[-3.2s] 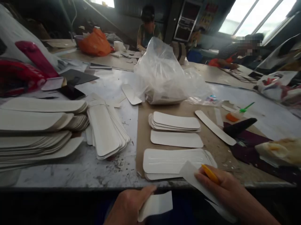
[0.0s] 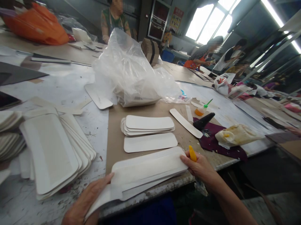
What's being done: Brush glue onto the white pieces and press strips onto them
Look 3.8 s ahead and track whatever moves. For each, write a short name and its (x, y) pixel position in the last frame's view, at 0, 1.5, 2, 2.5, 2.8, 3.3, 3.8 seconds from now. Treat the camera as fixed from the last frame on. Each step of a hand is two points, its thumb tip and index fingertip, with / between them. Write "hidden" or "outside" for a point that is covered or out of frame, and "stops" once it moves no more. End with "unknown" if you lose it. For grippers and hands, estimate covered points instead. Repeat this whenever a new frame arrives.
yellow-handled glue brush: (194, 161) (193, 171) (197, 172) (196, 156) (181, 139) (192, 159) (200, 166)
long translucent strip material: (104, 198) (91, 187) (95, 178) (99, 169) (115, 144) (114, 142) (107, 179)
short translucent strip: (150, 167) (144, 178) (145, 176) (152, 176) (152, 176) (152, 176) (155, 177)
white rounded piece: (150, 167) (144, 179) (145, 177) (152, 176) (152, 176) (152, 176) (156, 177)
left hand: (96, 190)/(105, 175) (108, 183)/(105, 181) unknown
right hand: (180, 155)/(185, 161) (180, 161)/(183, 168) (185, 158)/(186, 170) (189, 153)/(190, 159) (180, 138)/(181, 144) (184, 158)/(190, 162) (190, 163)/(190, 168)

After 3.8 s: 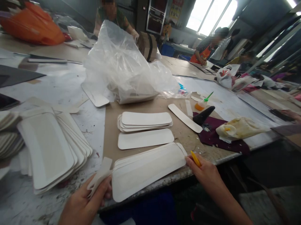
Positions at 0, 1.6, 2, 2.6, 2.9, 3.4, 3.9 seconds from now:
yellow-handled glue brush: (197, 161) (235, 134) (192, 160) (155, 166) (166, 163) (199, 157) (183, 166)
long translucent strip material: (100, 175) (78, 151) (104, 176) (104, 175) stops
white rounded piece: (146, 139) (136, 146) (142, 169) stops
left hand: (113, 179)/(108, 189) (100, 154)/(84, 181) (116, 177)/(112, 196) stops
right hand: (186, 157)/(187, 162) (223, 125)/(213, 129) (185, 152)/(179, 156) (147, 162)/(151, 165) (159, 158)/(161, 163) (187, 151)/(188, 154) (175, 159)/(176, 163)

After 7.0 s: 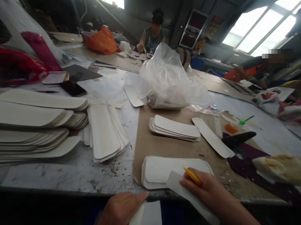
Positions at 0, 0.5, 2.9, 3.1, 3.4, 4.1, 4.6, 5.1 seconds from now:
yellow-handled glue brush: (193, 177) (163, 161) (226, 175) (229, 178) (233, 180) (228, 186) (230, 190) (237, 195)
long translucent strip material: (148, 213) (146, 190) hidden (150, 184) (127, 164) (134, 162) (133, 162) hidden
short translucent strip: (188, 195) (169, 178) (175, 172) (181, 171) (185, 172) (174, 176) (174, 176) (181, 181)
white rounded piece: (176, 170) (176, 170) (166, 171) (174, 171) (182, 172) (164, 174) (163, 174) (171, 180)
left hand: outside/(148, 195) (136, 185)/(146, 171) unknown
right hand: (183, 178)/(192, 188) (160, 165)/(163, 169) (214, 169)/(216, 175) (210, 170)/(217, 179) (215, 168)/(217, 176) (209, 172)/(207, 179) (214, 175)/(208, 180) (222, 178)/(217, 188)

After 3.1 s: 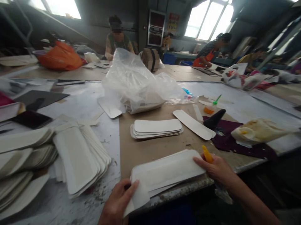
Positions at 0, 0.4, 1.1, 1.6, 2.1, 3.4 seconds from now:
yellow-handled glue brush: (209, 160) (212, 161) (208, 169) (211, 173) (216, 175) (212, 178)
long translucent strip material: (137, 199) (106, 189) (113, 183) (113, 183) hidden (115, 199)
short translucent strip: (167, 171) (173, 169) (159, 180) (160, 180) (167, 182) (163, 185)
white rounded piece: (167, 170) (174, 168) (158, 177) (157, 178) (165, 181) (165, 182)
left hand: (124, 204)/(134, 183) (114, 181)/(118, 177) (127, 184)/(125, 186) (126, 184)/(125, 185) unknown
right hand: (193, 158)/(201, 165) (195, 156)/(200, 162) (191, 162)/(192, 169) (194, 164)/(192, 169) (200, 165)/(200, 175) (193, 169)/(195, 175)

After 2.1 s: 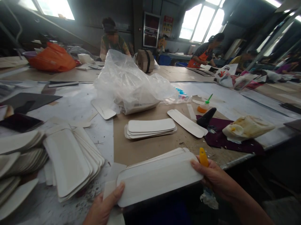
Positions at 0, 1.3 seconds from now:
right hand: (191, 160)/(192, 170) (184, 165)/(187, 171)

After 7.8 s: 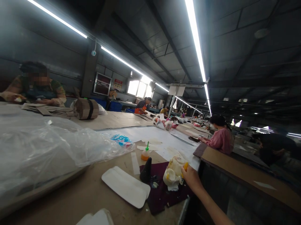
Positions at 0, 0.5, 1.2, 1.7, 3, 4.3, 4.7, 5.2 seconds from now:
yellow-handled glue brush: (185, 167) (129, 213) outside outside (102, 213) (112, 209) (119, 203) (108, 224)
right hand: (183, 165)/(183, 170) (116, 214)/(115, 220) outside outside (94, 212)/(99, 213) (105, 205)/(110, 205) (115, 207)/(114, 212) outside/(108, 211)

